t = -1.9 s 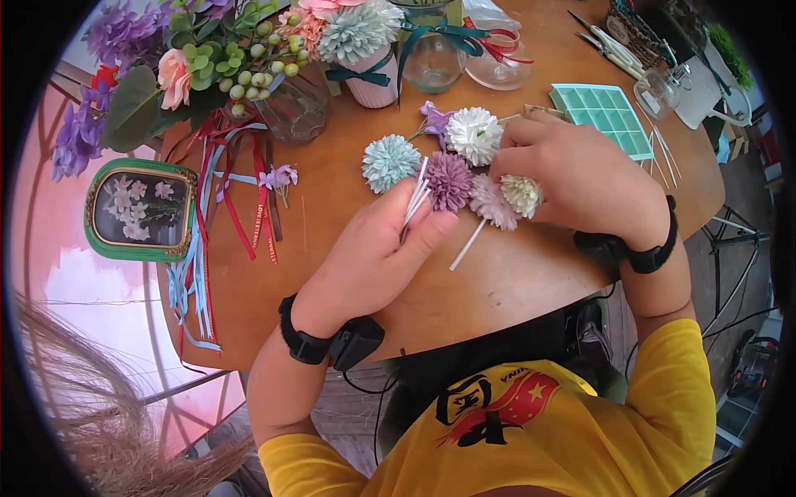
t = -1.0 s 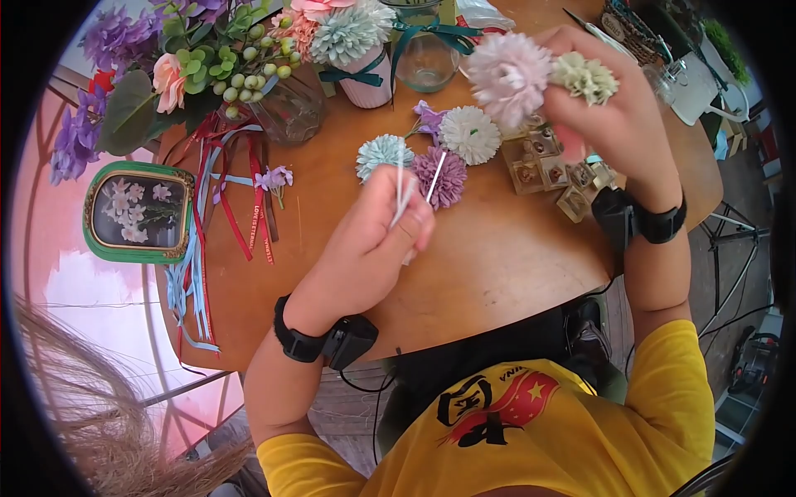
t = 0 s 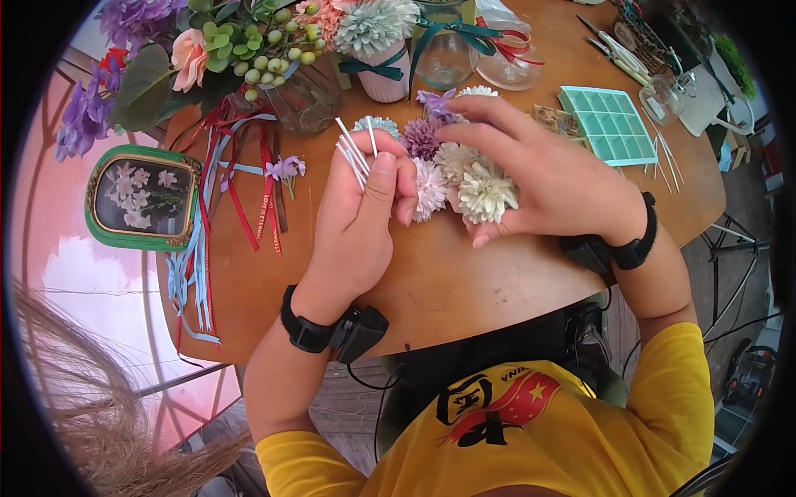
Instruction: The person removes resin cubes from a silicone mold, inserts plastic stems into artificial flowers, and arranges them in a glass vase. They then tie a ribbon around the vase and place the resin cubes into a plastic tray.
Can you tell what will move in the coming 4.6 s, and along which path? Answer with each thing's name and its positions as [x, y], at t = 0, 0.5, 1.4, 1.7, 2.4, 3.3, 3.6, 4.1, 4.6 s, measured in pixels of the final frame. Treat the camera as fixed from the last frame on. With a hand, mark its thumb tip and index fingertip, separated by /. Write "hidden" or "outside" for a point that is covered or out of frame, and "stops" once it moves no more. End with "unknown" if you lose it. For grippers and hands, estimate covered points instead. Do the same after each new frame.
bunch of pale pink, cream, green and purple flower heads: [465, 184] [468, 166] stops
bundle of white plastic stems: [356, 159] [369, 182] hidden hidden hidden [660, 159] [664, 159] [664, 159] [649, 160]
left hand: [385, 152]/[396, 147] [403, 168]/[413, 171] [466, 262]/[478, 246] [464, 262]/[475, 246] [481, 254]/[489, 242] [484, 261]/[484, 249] [484, 265]/[484, 254] [432, 209]/[443, 218] [437, 204]/[446, 213]
right hand: [477, 233]/[450, 137] [496, 204]/[481, 107] [454, 268]/[419, 256] [456, 265]/[422, 255] [486, 253]/[463, 242] [655, 128]/[657, 121] [665, 100]/[666, 102] [686, 140]/[691, 142] [647, 133]/[663, 132]

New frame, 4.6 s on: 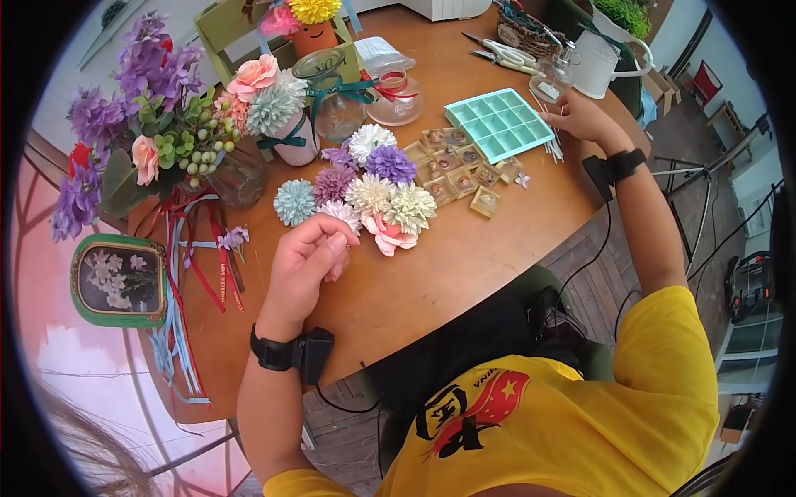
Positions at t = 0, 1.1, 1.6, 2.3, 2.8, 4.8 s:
bundle of white plastic stems: [551, 139] [568, 135] [576, 138] [571, 137] [564, 130] [558, 130]
left hand: [339, 235]/[353, 241] [359, 244]/[366, 246] [361, 244]/[366, 247] stops
right hand: [541, 116]/[560, 109] [560, 118]/[562, 117] [570, 123]/[576, 125] [559, 121]/[558, 113] [556, 112]/[550, 109] [542, 118]/[546, 114]

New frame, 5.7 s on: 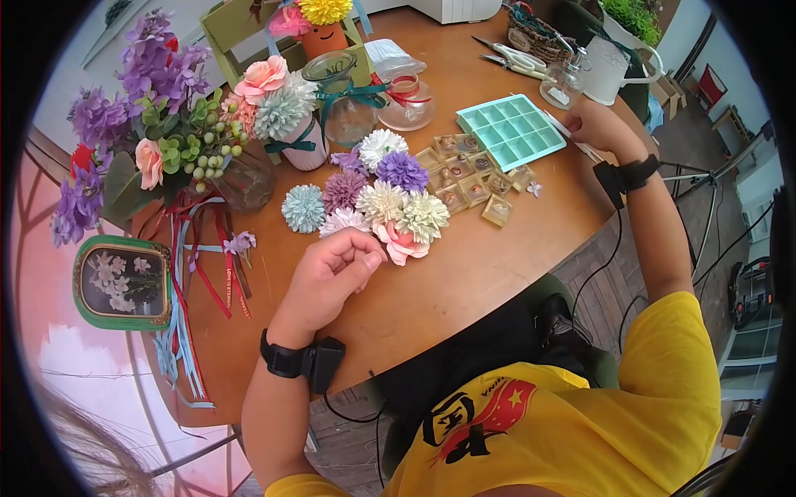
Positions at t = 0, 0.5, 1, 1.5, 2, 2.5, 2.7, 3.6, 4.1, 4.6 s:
bundle of white plastic stems: [575, 139] [557, 128] [554, 124] [554, 124] [554, 124] [554, 124] [554, 124] [560, 131] [559, 127] [556, 122]
left hand: [377, 253]/[380, 258] [378, 258]/[384, 260] [379, 257]/[382, 258] [378, 256]/[382, 258] [380, 262]/[385, 262] [385, 271]/[390, 269] stops
right hand: [574, 138]/[569, 128] [562, 127]/[559, 114] [558, 115]/[559, 97] [529, 91]/[526, 84] [530, 85]/[526, 75] [550, 98]/[544, 81] [555, 115]/[554, 101] [556, 121]/[558, 114] [570, 138]/[568, 135] [572, 136]/[567, 124]

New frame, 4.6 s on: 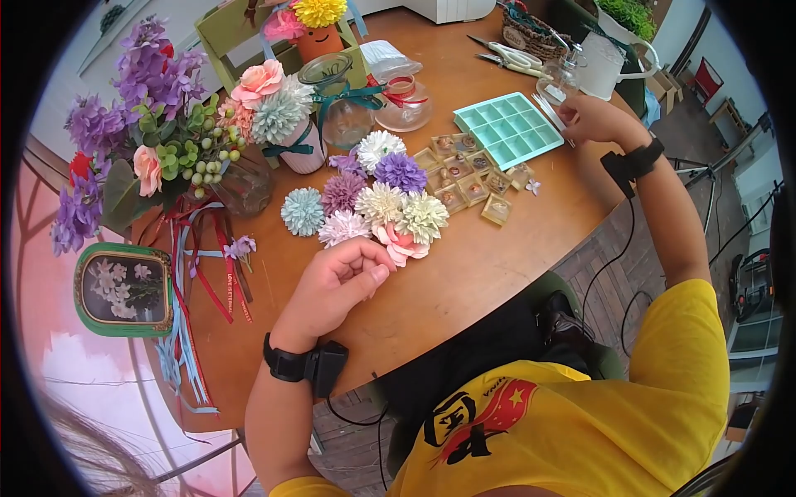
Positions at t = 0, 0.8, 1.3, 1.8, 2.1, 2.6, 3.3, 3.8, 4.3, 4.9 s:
bundle of white plastic stems: [553, 119] [559, 126] [557, 125] [567, 133] [549, 120] stops
bunch of peach, pink and grey-blue flowers: [260, 103] [260, 103] [260, 103] [260, 103] [260, 103] [260, 103] [238, 82] [248, 48] [362, 74] [341, 208]
small bundle of white plastic stems: hidden hidden hidden hidden hidden hidden [261, 115] [249, 82] [323, 154] hidden
left hand: [386, 269]/[391, 269] [384, 267]/[389, 267] [386, 270]/[391, 270] [385, 268]/[389, 267] [386, 272]/[392, 269] [378, 269]/[387, 266] [342, 247]/[351, 247] [335, 245]/[346, 246] [287, 247]/[298, 198] [353, 258]/[365, 266]
right hand: [570, 133]/[565, 121] [542, 107]/[529, 91] [553, 103]/[529, 94] [556, 107]/[530, 97] [539, 88]/[519, 76] [293, 137]/[239, 77] [254, 95]/[229, 61] [247, 28]/outside [363, 105]/[355, 43] [360, 252]/[333, 172]

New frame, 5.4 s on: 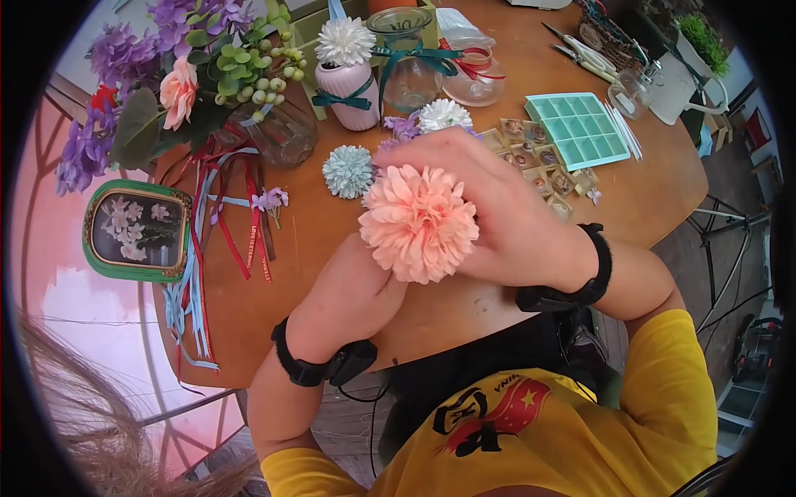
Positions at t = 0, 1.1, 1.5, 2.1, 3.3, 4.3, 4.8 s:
bunch of peach, pink and grey-blue flowers: [419, 224] [433, 198] [485, 99] [393, 154] stops
white pompom flower: [346, 42] [346, 42] [346, 42] [346, 42] [339, 51] [387, 116] [437, 147]
small bundle of white plastic stems: hidden hidden [366, 185] [286, 158] [286, 159] [340, 175] [387, 201]
left hand: [410, 258]/[435, 223] [420, 236]/[419, 243] [373, 194]/[388, 216] [294, 159]/[320, 166] [297, 158]/[319, 179] [350, 177]/[383, 188] [388, 209]/[412, 224]
right hand: [414, 237]/[385, 162] [431, 200]/[413, 161] [462, 115]/[451, 65] [422, 188]/[378, 124] [338, 44]/[332, 23] [397, 103]/[407, 85] [394, 181]/[391, 124]

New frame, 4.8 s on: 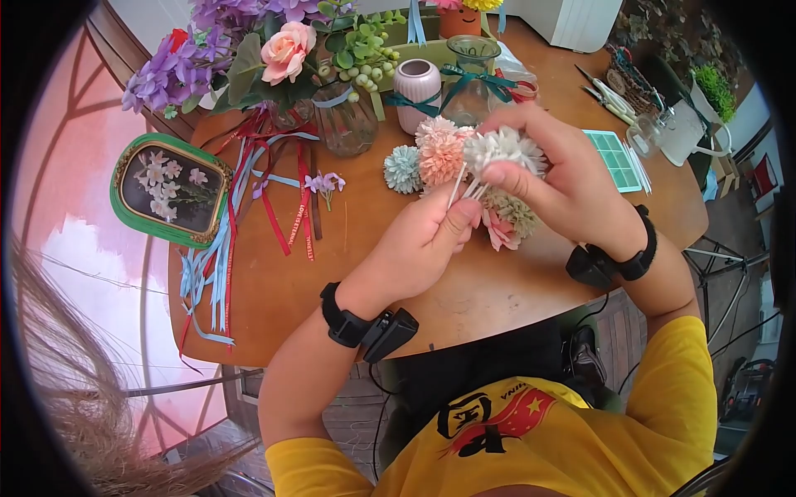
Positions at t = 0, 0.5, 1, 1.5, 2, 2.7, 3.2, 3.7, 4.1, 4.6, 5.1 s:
white pompom flower: [502, 155] [518, 76] [453, 118] [458, 114] stops
small bundle of white plastic stems: [465, 189] [469, 183] [457, 210] [475, 205] [474, 215] [472, 227] [592, 201] [651, 189] [640, 172] hidden hidden
left hand: [469, 193]/[480, 212] [468, 198]/[471, 228] [471, 198]/[484, 207] [490, 217]/[506, 219] [489, 234]/[499, 243] [484, 239]/[497, 232] [500, 265]/[505, 263] [498, 263]/[502, 262] [499, 265]/[503, 262] stops
right hand: [490, 167]/[491, 126] [519, 76]/[516, 65] [466, 117]/[454, 89] [489, 207]/[461, 182] [482, 232]/[455, 212] [477, 237]/[462, 220] [523, 249]/[512, 241] [655, 164]/[654, 162] [644, 152]/[644, 143] [559, 97]/[557, 86] [501, 83]/[509, 69]

